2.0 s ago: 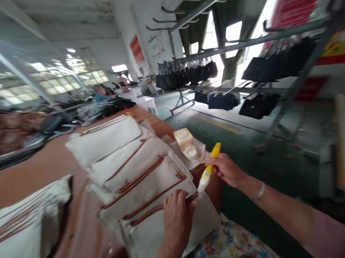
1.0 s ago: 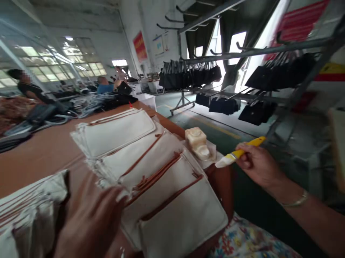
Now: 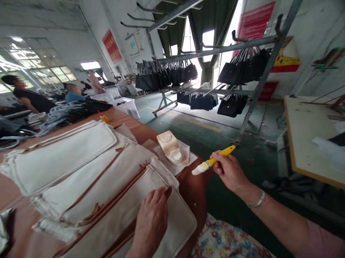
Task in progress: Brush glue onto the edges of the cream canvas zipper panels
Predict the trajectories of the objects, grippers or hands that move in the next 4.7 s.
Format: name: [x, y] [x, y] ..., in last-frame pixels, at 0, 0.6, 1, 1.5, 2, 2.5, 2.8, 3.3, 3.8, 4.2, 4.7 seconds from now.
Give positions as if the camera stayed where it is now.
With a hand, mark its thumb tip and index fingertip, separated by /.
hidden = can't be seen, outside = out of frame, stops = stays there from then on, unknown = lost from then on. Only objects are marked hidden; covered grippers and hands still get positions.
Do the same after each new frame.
yellow-handled glue brush: [212, 161] [180, 148] [187, 161] [180, 178] [184, 168] [189, 183] [221, 138] [214, 163] [186, 167] [187, 162] [184, 174]
cream canvas zipper panel: [159, 233] [160, 221] [157, 228] [156, 238] [151, 253] outside hidden [146, 242] [149, 236] [153, 236] [156, 245]
left hand: [163, 204]/[168, 198] [162, 197]/[162, 201] [157, 203]/[159, 206] [163, 205]/[168, 204] [172, 219]/[175, 214] [176, 221]/[178, 224] [125, 242]/outside [149, 216]/[148, 219] [163, 192]/[163, 196] [171, 198]/[171, 200] [178, 214]/[179, 209]
right hand: [214, 155]/[214, 159] [177, 151]/[176, 152] [185, 164]/[182, 164] [176, 174]/[178, 176] [179, 169]/[182, 174] [185, 172]/[187, 178] [225, 130]/[225, 135] [216, 155]/[216, 160] [185, 161]/[187, 167] [183, 160]/[184, 166] [182, 167]/[185, 174]

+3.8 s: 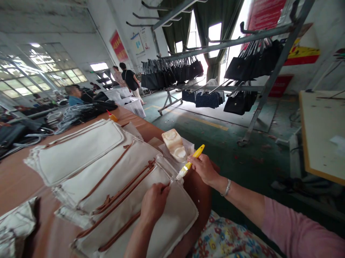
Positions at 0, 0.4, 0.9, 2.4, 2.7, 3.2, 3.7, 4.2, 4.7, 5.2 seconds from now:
yellow-handled glue brush: [190, 163] [191, 159] [188, 170] hidden [197, 144] [198, 146] [185, 147] [189, 157] [189, 157] [187, 167]
cream canvas zipper panel: [154, 226] [157, 225] [161, 234] hidden hidden hidden hidden hidden hidden hidden
cream canvas zipper panel: [124, 211] [124, 211] [124, 211] [124, 211] [143, 218] [153, 208] [157, 207] [157, 211] [154, 221] [153, 230]
left hand: [168, 186]/[167, 190] [174, 193]/[175, 195] [181, 208]/[183, 203] outside [149, 191]/[148, 190] [149, 197]/[148, 196] [151, 190]/[150, 194] [156, 188]/[155, 194] [158, 194]/[162, 196] [165, 199]/[169, 199]

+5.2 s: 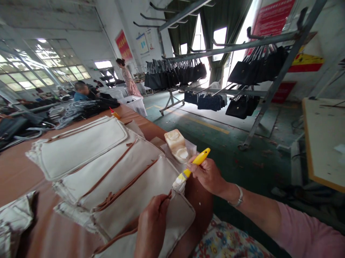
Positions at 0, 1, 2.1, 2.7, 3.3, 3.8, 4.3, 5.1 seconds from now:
yellow-handled glue brush: [191, 168] [212, 152] [187, 162] [191, 158] [189, 169] [195, 169] [201, 168] [192, 146]
cream canvas zipper panel: [156, 231] [197, 233] [158, 221] [163, 231] [162, 236] outside outside hidden
cream canvas zipper panel: [137, 197] [137, 197] [137, 197] [137, 197] [137, 197] [137, 197] [137, 197] [151, 193]
left hand: [168, 200]/[171, 200] [190, 223]/[190, 233] [164, 189]/[164, 190] [174, 204]/[175, 204] [178, 208]/[179, 208] outside outside [151, 169]/[149, 170]
right hand: [185, 167]/[186, 170] [214, 146]/[214, 151] [185, 157]/[188, 164] [186, 157]/[190, 164] [185, 166]/[192, 174] unknown

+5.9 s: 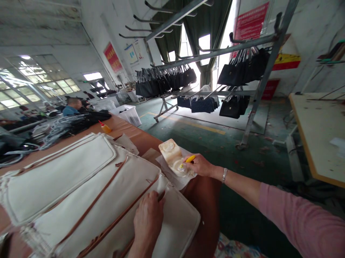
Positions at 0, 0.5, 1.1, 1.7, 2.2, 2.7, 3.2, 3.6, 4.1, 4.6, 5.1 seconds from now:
yellow-handled glue brush: [188, 161] [191, 175] [185, 180] [192, 191] [212, 192] [230, 166] [203, 191] [184, 195] [166, 209] [174, 195] [188, 236]
cream canvas zipper panel: [164, 228] [157, 235] [162, 250] outside outside outside outside outside outside outside outside
left hand: [161, 199]/[159, 201] [160, 207]/[161, 212] [169, 211]/[169, 207] [185, 240]/[186, 235] [198, 250]/[198, 251] unknown
right hand: [184, 164]/[182, 164] [189, 177]/[186, 177] [183, 177]/[185, 179] [190, 180]/[193, 186] [206, 181]/[208, 186] [230, 158]/[229, 163] [201, 182]/[202, 186] [182, 186]/[185, 191] [160, 204]/[166, 207] [169, 194]/[172, 199] [180, 233]/[189, 238]

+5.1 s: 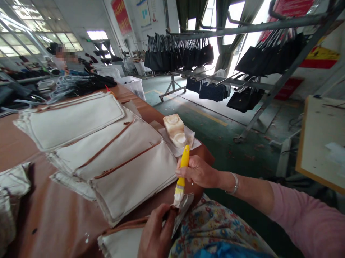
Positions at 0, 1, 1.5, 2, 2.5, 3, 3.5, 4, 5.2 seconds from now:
yellow-handled glue brush: [182, 175] [194, 182] [198, 163] [201, 148] [195, 130] [186, 134] [198, 136] [190, 149] [204, 167]
cream canvas zipper panel: [143, 238] [144, 242] outside outside hidden hidden hidden hidden hidden
cream canvas zipper panel: [137, 179] [137, 179] [137, 179] [137, 179] [145, 173] [155, 179] [160, 186] [162, 192] [151, 208]
left hand: [172, 216]/[174, 210] [164, 220]/[163, 209] outside [49, 211]/[54, 200] [153, 152]/[151, 153] [162, 158]/[161, 160] [169, 164]/[167, 162] [172, 171]/[174, 170] [178, 193]/[183, 193]
right hand: [177, 171]/[182, 177] [187, 187]/[192, 193] unknown

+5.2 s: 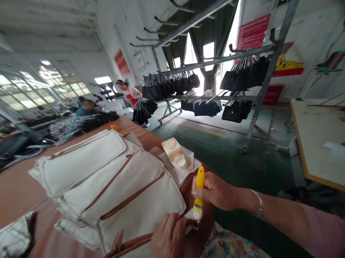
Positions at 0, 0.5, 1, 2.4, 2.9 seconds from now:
yellow-handled glue brush: [199, 192] [264, 119] [211, 164] [187, 169] [184, 176]
cream canvas zipper panel: [156, 245] hidden [152, 236] [163, 231] [165, 232]
left hand: [183, 224]/[188, 224] [167, 222]/[160, 219] [137, 218]/[142, 215] [171, 197]/[172, 197] [177, 201]/[180, 201]
right hand: [194, 191]/[201, 197] [266, 114]/[267, 120] [212, 157]/[212, 162] [185, 164]/[187, 170] [181, 169]/[186, 177]

